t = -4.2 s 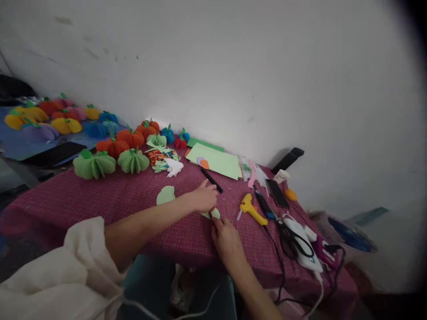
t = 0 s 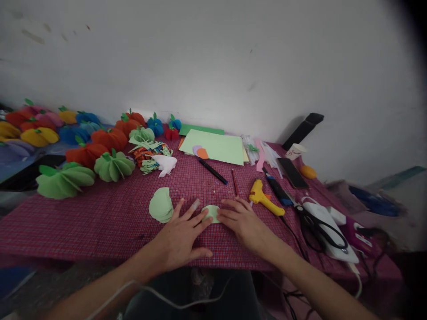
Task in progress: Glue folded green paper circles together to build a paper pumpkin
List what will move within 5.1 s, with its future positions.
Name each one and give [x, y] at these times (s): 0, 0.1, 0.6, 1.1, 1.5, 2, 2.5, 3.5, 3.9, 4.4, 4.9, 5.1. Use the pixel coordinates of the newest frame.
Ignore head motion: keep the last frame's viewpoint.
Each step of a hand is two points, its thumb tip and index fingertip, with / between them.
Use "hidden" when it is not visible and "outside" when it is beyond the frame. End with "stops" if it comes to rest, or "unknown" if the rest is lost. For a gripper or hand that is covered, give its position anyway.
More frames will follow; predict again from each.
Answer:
yellow hot glue gun: [260, 196] [260, 196] [260, 196] [260, 196] [258, 195] [258, 194] [297, 187] [236, 208] stops
left hand: [210, 256]/[216, 220] [210, 256]/[216, 220] [210, 258]/[212, 222] [217, 256]/[215, 220] [216, 258]/[218, 220] [215, 273]/[220, 260] [224, 261]/[224, 234] [237, 271]/[219, 228] stops
right hand: [225, 225]/[214, 220] [222, 222]/[211, 218] [214, 219]/[203, 213] [229, 233]/[216, 225] [262, 207]/[253, 194] [266, 205]/[262, 194] [291, 204]/[275, 197] [235, 223]/[235, 222] [233, 224]/[233, 224] [232, 224]/[234, 225] stops

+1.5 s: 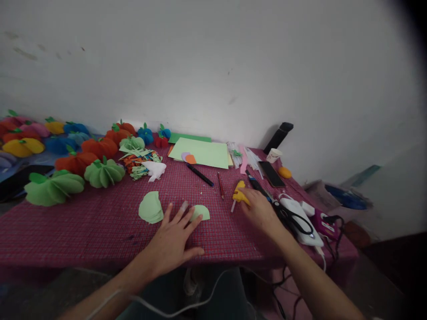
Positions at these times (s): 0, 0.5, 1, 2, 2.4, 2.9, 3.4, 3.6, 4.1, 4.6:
yellow hot glue gun: [240, 194] [242, 194] [266, 183] [218, 205] [217, 206] [217, 207] [216, 206] [216, 206] [215, 203] [215, 207]
left hand: [201, 250]/[203, 217] [200, 264]/[206, 254] [209, 254]/[209, 230] [221, 263]/[205, 226] stops
right hand: [243, 203]/[235, 192] [248, 203]/[244, 193] [261, 196]/[250, 192] [217, 216]/[218, 218] [216, 219]/[217, 220] [215, 219]/[218, 221] [215, 220]/[218, 223] [214, 220]/[219, 223] [213, 215]/[216, 218] [214, 219]/[219, 222]

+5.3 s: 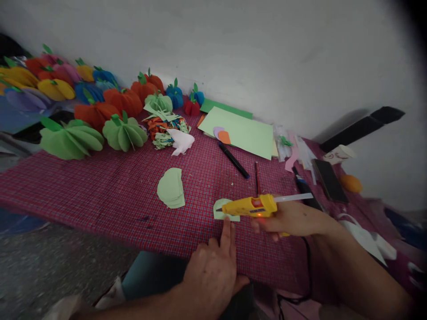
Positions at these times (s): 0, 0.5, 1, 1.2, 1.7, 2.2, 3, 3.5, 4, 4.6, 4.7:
yellow hot glue gun: [254, 207] [253, 212] [254, 212] [253, 210] [253, 202] [261, 201] [259, 200] [266, 203] [273, 211] [278, 221] [279, 221]
left hand: [244, 280]/[232, 227] [244, 279]/[232, 228] [244, 279]/[232, 227] [244, 280]/[232, 229] [242, 279]/[231, 226] [241, 275]/[232, 225] [240, 276]/[232, 227] [239, 274]/[231, 225] [239, 273]/[231, 226] [242, 274]/[233, 223] [244, 273]/[232, 223]
right hand: [253, 226]/[253, 226] [254, 231]/[257, 234] [255, 232]/[257, 234] [254, 229]/[255, 231] [252, 218]/[253, 221] [259, 218]/[260, 220] [258, 217]/[259, 220] [265, 218]/[266, 222] [274, 229]/[277, 235] [281, 240]/[286, 246] [281, 240]/[286, 246]

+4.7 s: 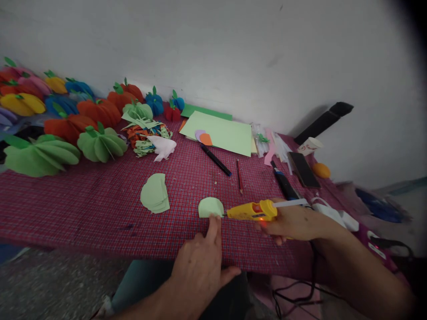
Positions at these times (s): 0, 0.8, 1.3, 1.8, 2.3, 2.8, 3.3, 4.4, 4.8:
yellow hot glue gun: [257, 212] [257, 212] [253, 205] [247, 198] [240, 194] [232, 195] [242, 192] [235, 194] [243, 194]
right hand: [259, 228]/[264, 233] [257, 228]/[264, 232] [252, 220]/[258, 224] [247, 212]/[252, 217] [240, 208]/[249, 217] [232, 210]/[242, 218] [239, 209]/[246, 216] [234, 210]/[244, 216] [241, 209]/[248, 217]

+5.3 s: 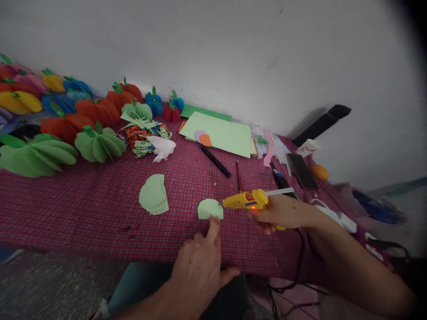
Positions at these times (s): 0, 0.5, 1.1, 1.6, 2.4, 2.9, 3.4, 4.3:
yellow hot glue gun: [249, 201] [254, 208] [254, 209] [256, 214] [244, 204] [228, 206] [232, 210] [265, 189]
left hand: [231, 268]/[217, 223] [231, 267]/[217, 221] [231, 266]/[217, 221] [231, 267]/[217, 221] [231, 269]/[217, 223] [230, 272]/[217, 226] [229, 271]/[216, 227] [146, 189]/[163, 186]
right hand: [249, 217]/[257, 224] [254, 225]/[264, 233] [254, 226]/[264, 233] [257, 230]/[270, 240] [245, 222]/[256, 230] [231, 223]/[237, 229] [236, 229]/[246, 235] [265, 199]/[268, 185]

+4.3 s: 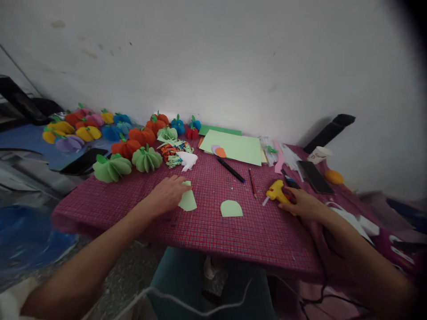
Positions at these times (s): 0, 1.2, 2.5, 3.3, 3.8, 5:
folded light green paper circle: [186, 195] [236, 199] [235, 204] [238, 199] [235, 205] [234, 207]
left hand: [180, 191]/[191, 189] [217, 194]/[218, 180] [214, 212]/[224, 207] [212, 212]/[222, 206] [213, 214]/[225, 209] [215, 217]/[225, 213]
right hand: [279, 202]/[281, 189] [237, 200]/[236, 202] [235, 201]/[236, 204] [239, 196]/[242, 199] [235, 201]/[236, 205] [234, 202]/[236, 206]

